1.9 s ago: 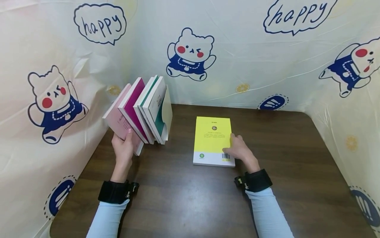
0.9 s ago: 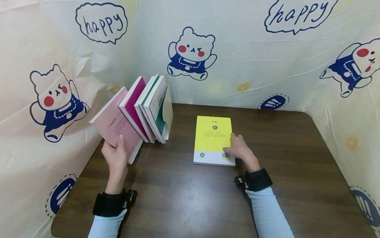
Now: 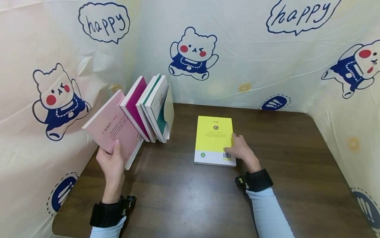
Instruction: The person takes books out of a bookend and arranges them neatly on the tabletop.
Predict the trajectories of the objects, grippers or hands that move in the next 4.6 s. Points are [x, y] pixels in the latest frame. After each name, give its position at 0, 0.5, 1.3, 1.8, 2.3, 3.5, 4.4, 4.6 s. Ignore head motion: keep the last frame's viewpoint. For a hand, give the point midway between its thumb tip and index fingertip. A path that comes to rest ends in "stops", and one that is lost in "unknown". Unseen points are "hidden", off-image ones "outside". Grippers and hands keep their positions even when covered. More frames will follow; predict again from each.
light pink book: [115, 129] [113, 133] [109, 141] [113, 143] [119, 143] [132, 137] [148, 131] [151, 130]
left hand: [109, 137] [106, 141] [102, 149] [105, 152] [111, 153] [124, 148] [138, 140] [140, 137]

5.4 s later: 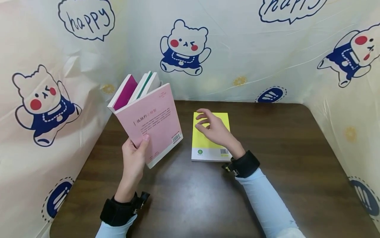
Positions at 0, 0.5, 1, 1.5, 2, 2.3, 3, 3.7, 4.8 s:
light pink book: [151, 125] [157, 123] [162, 121] [168, 121] [175, 123] [178, 124] [188, 125] [195, 127] [204, 130]
left hand: [141, 133] [146, 128] [149, 124] [151, 120] [156, 120] [157, 122] [163, 123] [171, 124] [180, 126]
right hand: [191, 120] [176, 119] [178, 118] [183, 119] [190, 121] [193, 123] [202, 124] [209, 127] [216, 129]

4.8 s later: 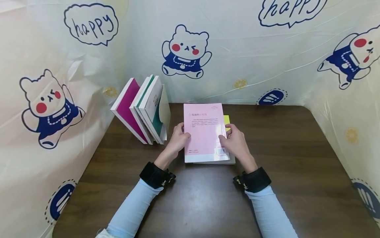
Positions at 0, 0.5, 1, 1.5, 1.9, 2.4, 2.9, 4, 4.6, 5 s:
light pink book: [205, 132] [209, 133] [210, 134] [212, 135] stops
left hand: [181, 128] [184, 129] [187, 130] [190, 132] [191, 134] [192, 134] stops
right hand: [217, 131] [220, 132] [222, 133] [223, 134] stops

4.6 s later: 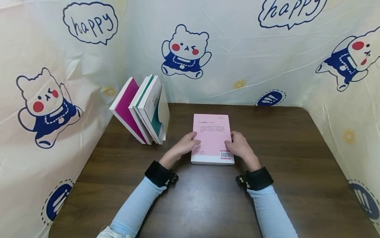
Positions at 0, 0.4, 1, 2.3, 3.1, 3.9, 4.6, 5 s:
left hand: [192, 136] [192, 137] [189, 143] [141, 135] [126, 131] [121, 122] [122, 126] [124, 124]

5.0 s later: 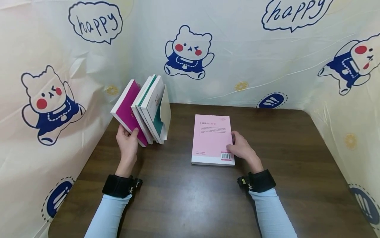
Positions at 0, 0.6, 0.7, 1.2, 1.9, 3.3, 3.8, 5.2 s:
magenta book: [128, 112] [128, 114] [129, 114] [128, 115] [126, 116] [120, 120] [116, 124] [112, 133]
left hand: [126, 123] [130, 120] [130, 119] [127, 119] [124, 119] [116, 124] [112, 128] [106, 138]

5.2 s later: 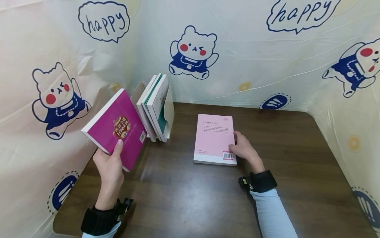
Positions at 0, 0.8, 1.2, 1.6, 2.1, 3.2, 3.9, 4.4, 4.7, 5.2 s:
magenta book: [117, 130] [120, 135] [122, 136] [127, 136] [134, 137] [151, 132] [160, 130] [163, 126] [166, 125] [169, 122]
left hand: [111, 135] [113, 141] [115, 142] [119, 142] [126, 144] [141, 136] [150, 132] [152, 128] [155, 126] [157, 122]

